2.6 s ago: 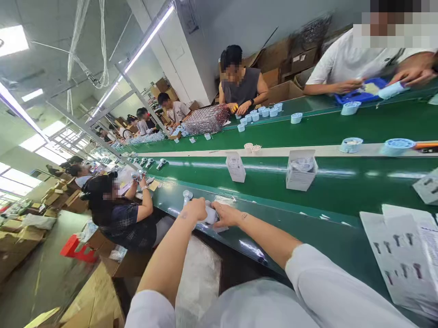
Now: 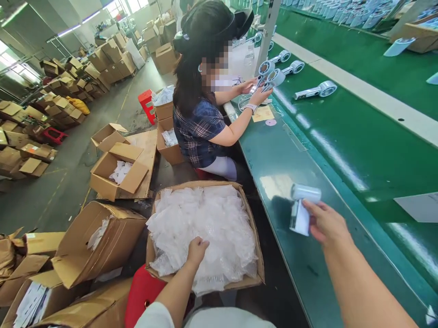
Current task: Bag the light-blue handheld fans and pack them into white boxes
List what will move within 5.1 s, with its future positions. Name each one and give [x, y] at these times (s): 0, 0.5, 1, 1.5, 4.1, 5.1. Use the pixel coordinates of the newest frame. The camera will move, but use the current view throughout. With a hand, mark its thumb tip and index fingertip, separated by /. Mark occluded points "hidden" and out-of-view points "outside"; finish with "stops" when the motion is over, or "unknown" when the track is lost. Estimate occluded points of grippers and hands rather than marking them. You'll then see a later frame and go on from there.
light-blue handheld fan: hidden [226, 310] outside outside outside hidden
translucent plastic bag: [201, 242] [213, 260] [212, 282] [239, 325] outside hidden
left hand: [208, 242]/[202, 246] [214, 251]/[209, 246] [206, 282]/[216, 283] [226, 316]/[237, 314] outside/[294, 316] unknown

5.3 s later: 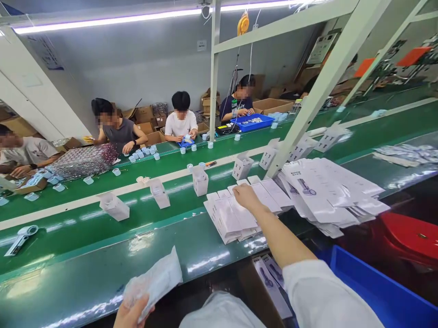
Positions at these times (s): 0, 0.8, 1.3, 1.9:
light-blue handheld fan: [152, 284] [152, 215] [171, 228] hidden
translucent plastic bag: [155, 282] [155, 214] [171, 228] hidden
white product box: [241, 202] [198, 205] [178, 228] [176, 228]
left hand: [149, 292]/[145, 283] [141, 222]/[139, 213] [161, 235]/[168, 234] [177, 250]/[176, 241]
right hand: [237, 191]/[236, 193] [202, 199]/[201, 199] [178, 228]/[178, 228] [180, 222]/[183, 227]

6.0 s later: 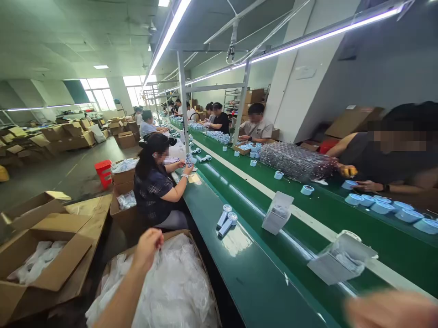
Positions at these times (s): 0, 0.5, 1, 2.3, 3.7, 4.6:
light-blue handheld fan: [228, 225] [228, 225] [239, 230] outside outside outside
translucent plastic bag: [157, 251] [182, 238] [198, 229] [308, 323] outside outside

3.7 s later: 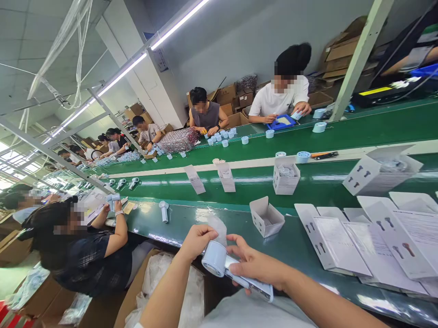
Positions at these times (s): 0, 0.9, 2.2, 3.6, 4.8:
light-blue handheld fan: [234, 270] [243, 261] [258, 277] [268, 215] hidden
translucent plastic bag: [216, 231] [214, 219] [235, 250] [274, 212] hidden
white product box: [267, 219] [267, 219] [267, 219] [268, 218] [245, 214]
left hand: [217, 233]/[216, 238] [217, 244]/[221, 244] [236, 267]/[240, 255] [266, 216]/[268, 207] [247, 223]/[247, 213]
right hand: [230, 268]/[223, 236] [234, 251]/[229, 239] [246, 260]/[251, 265] [275, 229]/[268, 210] [249, 226]/[244, 212]

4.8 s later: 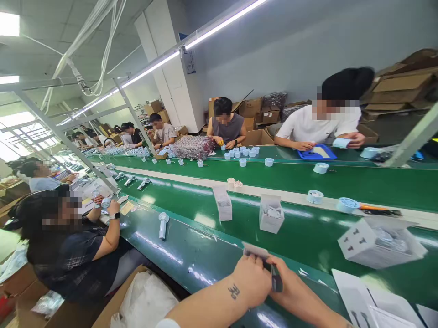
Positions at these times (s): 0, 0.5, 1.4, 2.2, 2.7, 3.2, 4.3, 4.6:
white product box: [263, 266] [195, 197] stops
light-blue handheld fan: [163, 225] [163, 225] [163, 259] [157, 300] outside outside outside outside
translucent plastic bag: hidden hidden [161, 301] [138, 299] [184, 295] [234, 308] outside outside
left hand: [268, 286]/[267, 269] [158, 288]/[156, 301] [159, 272]/[166, 281] [134, 285]/[137, 301] [166, 302]/[170, 302] [231, 327]/outside outside outside
right hand: [269, 289]/[263, 265] [190, 203]/[194, 190] [163, 253]/[163, 258] [162, 297]/[157, 299] outside/[184, 316] outside outside outside

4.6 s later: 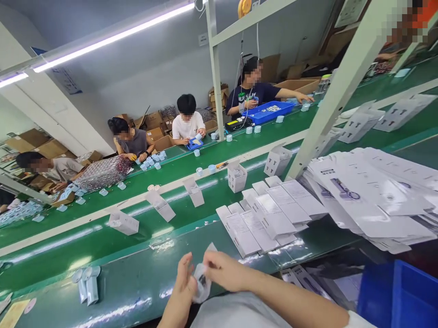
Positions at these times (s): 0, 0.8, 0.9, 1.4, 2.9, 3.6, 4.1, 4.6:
light-blue handheld fan: [201, 282] [173, 250] [169, 246] [168, 252] hidden hidden hidden hidden
translucent plastic bag: [204, 275] [175, 247] [172, 244] [168, 251] hidden hidden hidden hidden
white product box: [264, 211] [247, 185] [229, 195] [189, 248] [101, 235] [99, 239] stops
light-blue handheld fan: [92, 284] [92, 284] [92, 284] [92, 284] [92, 284] [92, 284] [93, 286] outside
right hand: [206, 274]/[207, 274] [250, 189]/[251, 188] [235, 196]/[237, 196] [186, 245]/[191, 249] unknown

